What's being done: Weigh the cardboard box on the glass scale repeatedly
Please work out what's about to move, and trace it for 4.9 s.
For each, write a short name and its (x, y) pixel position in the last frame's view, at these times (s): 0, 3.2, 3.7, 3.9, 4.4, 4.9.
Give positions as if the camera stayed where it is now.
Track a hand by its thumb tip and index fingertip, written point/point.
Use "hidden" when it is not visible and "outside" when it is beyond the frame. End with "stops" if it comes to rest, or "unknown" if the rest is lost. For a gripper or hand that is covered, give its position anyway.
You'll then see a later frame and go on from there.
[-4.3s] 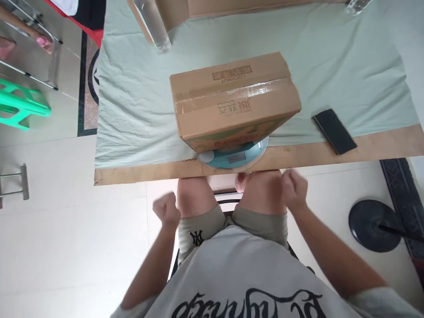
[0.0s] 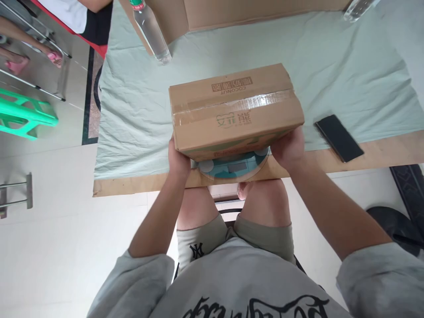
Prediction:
brown cardboard box with green print: (235, 112) (246, 258) (248, 258) (252, 256) (234, 120) (233, 115)
right hand: (291, 118)/(268, 116) (333, 289)/(311, 238) (315, 260)/(294, 217) (327, 262)/(302, 213) (295, 81)/(267, 94) (306, 138)/(291, 147)

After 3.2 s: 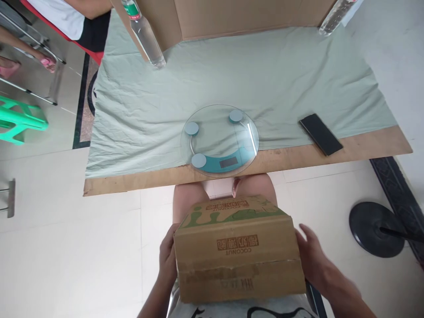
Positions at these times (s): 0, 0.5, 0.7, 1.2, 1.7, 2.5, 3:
brown cardboard box with green print: (238, 250) (239, 246) (242, 241) (223, 116) (223, 112) stops
right hand: (318, 268)/(298, 225) (300, 241)/(281, 205) (308, 237)/(287, 199) (273, 80)/(251, 91) (287, 130)/(275, 140) (264, 204)/(267, 216) (272, 183)/(268, 184)

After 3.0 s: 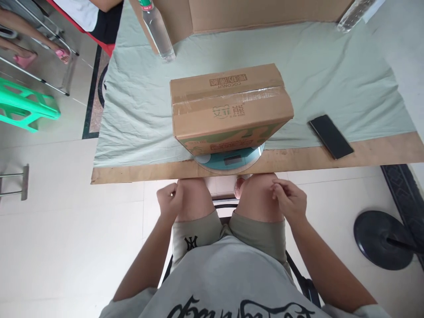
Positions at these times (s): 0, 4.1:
left hand: (179, 186)/(171, 201) (172, 81)/(186, 84)
right hand: (275, 183)/(270, 184) (286, 87)/(269, 90)

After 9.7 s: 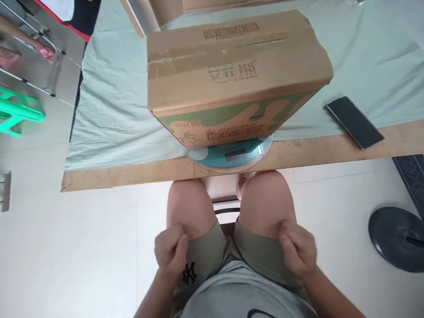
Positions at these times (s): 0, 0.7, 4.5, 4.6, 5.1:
brown cardboard box with green print: (235, 78) (235, 78) (258, 84) (250, 72) (235, 77)
left hand: (188, 233)/(177, 254) (190, 215)/(184, 238) unknown
right hand: (281, 227)/(288, 246) (266, 216)/(263, 216) (381, 91)/(326, 85) (364, 70)/(312, 62) (310, 72)/(277, 73)

